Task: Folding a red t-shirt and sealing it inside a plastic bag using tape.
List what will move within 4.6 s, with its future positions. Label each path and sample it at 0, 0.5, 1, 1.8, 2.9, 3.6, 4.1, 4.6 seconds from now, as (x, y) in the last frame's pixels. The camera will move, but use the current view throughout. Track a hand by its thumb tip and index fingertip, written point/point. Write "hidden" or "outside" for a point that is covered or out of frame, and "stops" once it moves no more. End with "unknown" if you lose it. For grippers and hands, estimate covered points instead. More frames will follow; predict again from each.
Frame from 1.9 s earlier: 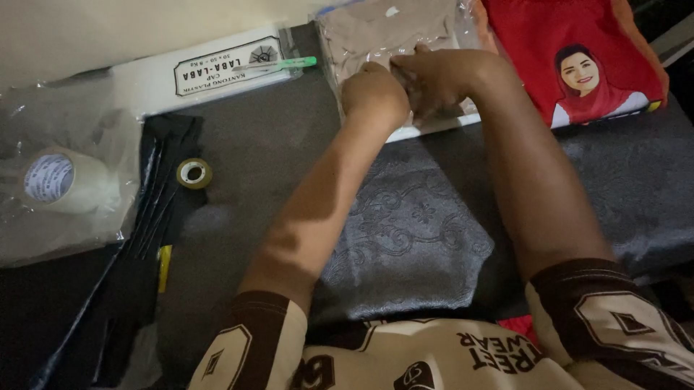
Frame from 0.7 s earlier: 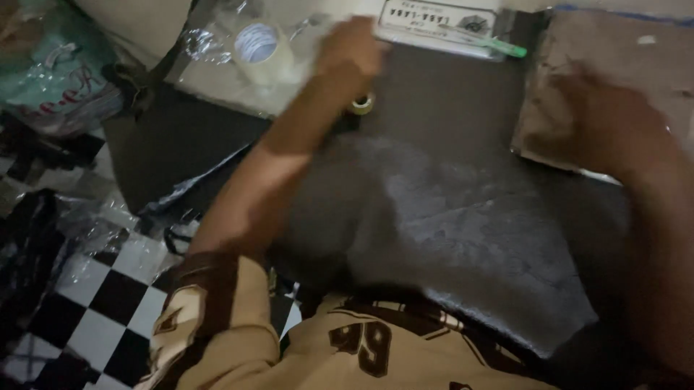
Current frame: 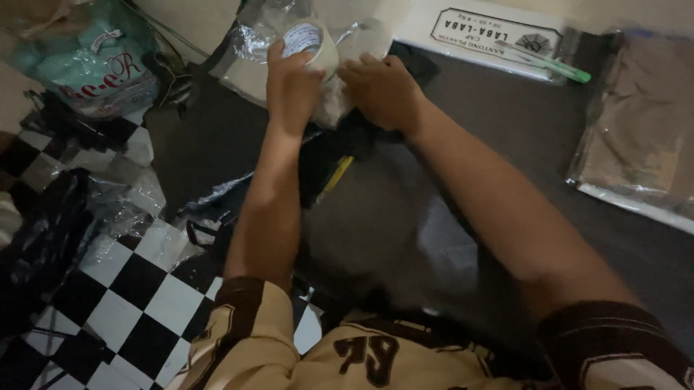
large clear tape roll: (307, 50) (303, 47) (291, 37) (293, 44) (298, 46) (307, 62) stops
clear plastic bag: (342, 70) (330, 78) (336, 63) (354, 61) (386, 72) (445, 79) (456, 101) (471, 123)
left hand: (322, 74)/(313, 58) (317, 70)/(311, 58) (308, 63)/(303, 46) (308, 67)/(298, 55) (315, 70)/(297, 47) (400, 74)/(385, 38) (400, 69)/(383, 38) (397, 66)/(378, 33)
right hand: (355, 93)/(342, 68) (353, 79)/(369, 81) (380, 59)/(381, 68) (425, 65)/(418, 80) (483, 143)/(479, 146) (550, 120)/(546, 131) (562, 194)/(561, 182) (585, 236)/(589, 215)

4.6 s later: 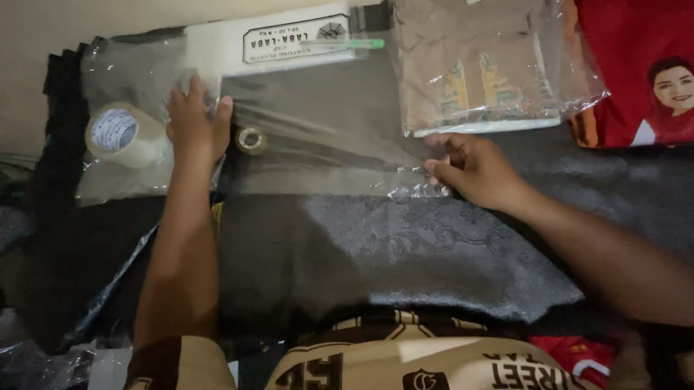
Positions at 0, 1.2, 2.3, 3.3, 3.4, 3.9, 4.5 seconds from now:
clear plastic bag: (298, 121) (362, 134) (386, 140) (396, 151) (396, 148) (385, 146) (387, 159)
left hand: (226, 99)/(194, 78) (220, 108)/(180, 97) (314, 136)/(290, 98) (303, 149)/(301, 123) (300, 146)/(296, 131) (293, 133)/(295, 126) (242, 118)/(241, 130)
right hand: (431, 168)/(429, 150) (531, 140)/(532, 150) (467, 130)/(476, 78) (473, 136)/(472, 85) (473, 135)/(471, 97) (468, 137)/(462, 90) (474, 144)/(469, 98)

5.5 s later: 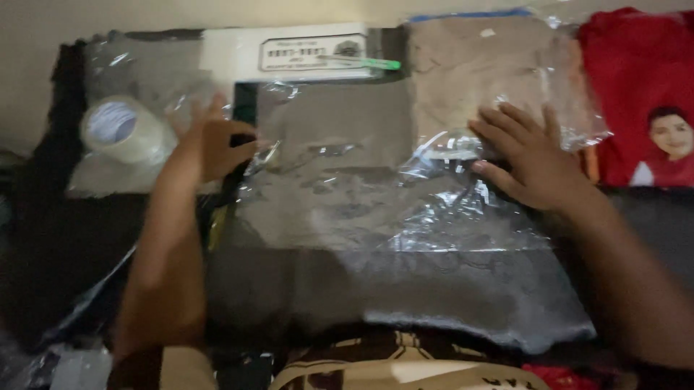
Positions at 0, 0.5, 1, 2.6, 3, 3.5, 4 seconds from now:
small yellowish tape roll: (264, 152) (228, 105) hidden (201, 127) stops
clear plastic bag: (396, 170) (390, 172) (393, 167) (373, 170) (384, 178) stops
red t-shirt with portrait print: hidden hidden hidden (668, 119) (635, 112) (668, 105) outside
left hand: (262, 145)/(255, 136) (223, 114)/(217, 122) (195, 112)/(183, 67) (292, 155)/(292, 129) (347, 209)/(362, 178) (608, 171)/(605, 180) (676, 153)/(639, 164)
right hand: (478, 168)/(473, 123) (481, 166)/(477, 120) (480, 165)/(476, 119) outside outside outside outside

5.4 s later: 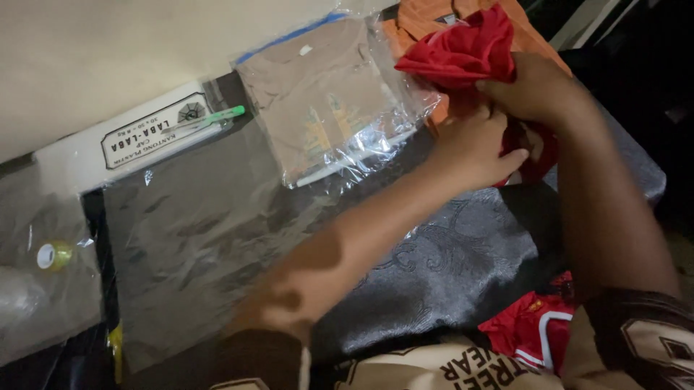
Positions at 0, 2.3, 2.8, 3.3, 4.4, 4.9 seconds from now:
clear plastic bag: (255, 233) (209, 249) (221, 250) (224, 254) (198, 258) (177, 270)
red t-shirt with portrait print: (483, 81) hidden hidden (483, 89) (436, 223) (390, 188)
left hand: (521, 151)/(501, 130) (214, 200)/(177, 203) (239, 257)/(175, 229) (367, 232)/(334, 254) (312, 249)/(310, 253) (290, 255)/(285, 259)

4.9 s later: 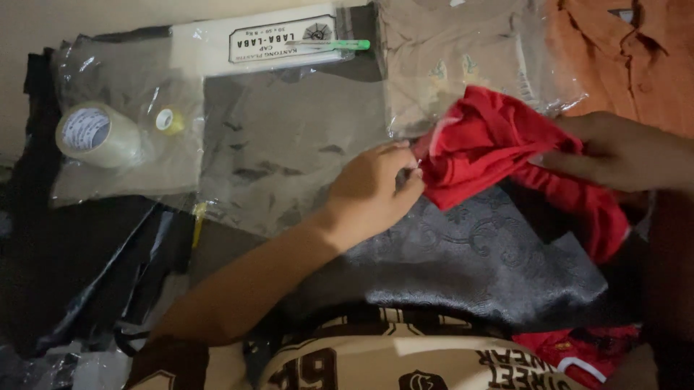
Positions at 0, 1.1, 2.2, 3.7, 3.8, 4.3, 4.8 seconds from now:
clear plastic bag: (309, 154) (314, 155) (324, 159) (289, 164) (288, 165) (308, 164) (267, 153)
red t-shirt with portrait print: (515, 157) (412, 170) (408, 178) (262, 148) (261, 149) (271, 154) (228, 150)
left hand: (415, 177)/(408, 179) (426, 182)/(416, 169) (429, 185)/(431, 122) (435, 212)/(429, 149) (444, 230)/(427, 146) (393, 246)/(393, 238) (398, 217)/(395, 228)
right hand: (551, 166)/(542, 165) (427, 169)/(396, 119) (491, 240)/(482, 182) (398, 218)/(372, 182) (396, 217)/(367, 181) (383, 213)/(354, 174) (339, 200)/(308, 167)

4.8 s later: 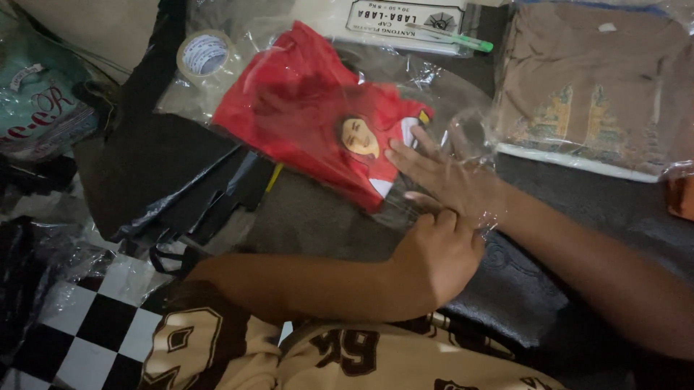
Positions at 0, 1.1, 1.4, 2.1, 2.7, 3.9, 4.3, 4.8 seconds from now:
clear plastic bag: (358, 130) (392, 158) (392, 162) (399, 147) (390, 133) (386, 115) (386, 117) (390, 161)
red t-shirt with portrait print: (320, 117) (321, 142) (327, 147) (372, 96) (363, 86) (360, 62) (359, 56) (374, 97)
left hand: (474, 231)/(467, 241) (259, 101)/(234, 122) (267, 113)/(250, 114) (359, 33)/outside (369, 106)/(347, 61) (361, 142)/(375, 122) (346, 197)/(365, 133) (343, 189)/(352, 153)
right hand: (409, 196)/(390, 155) (536, 210)/(502, 186) (620, 142)/(608, 120) (529, 201)/(535, 181) (404, 106)/(407, 57) (435, 132)/(418, 103) (434, 155)/(431, 94) (460, 213)/(440, 169)

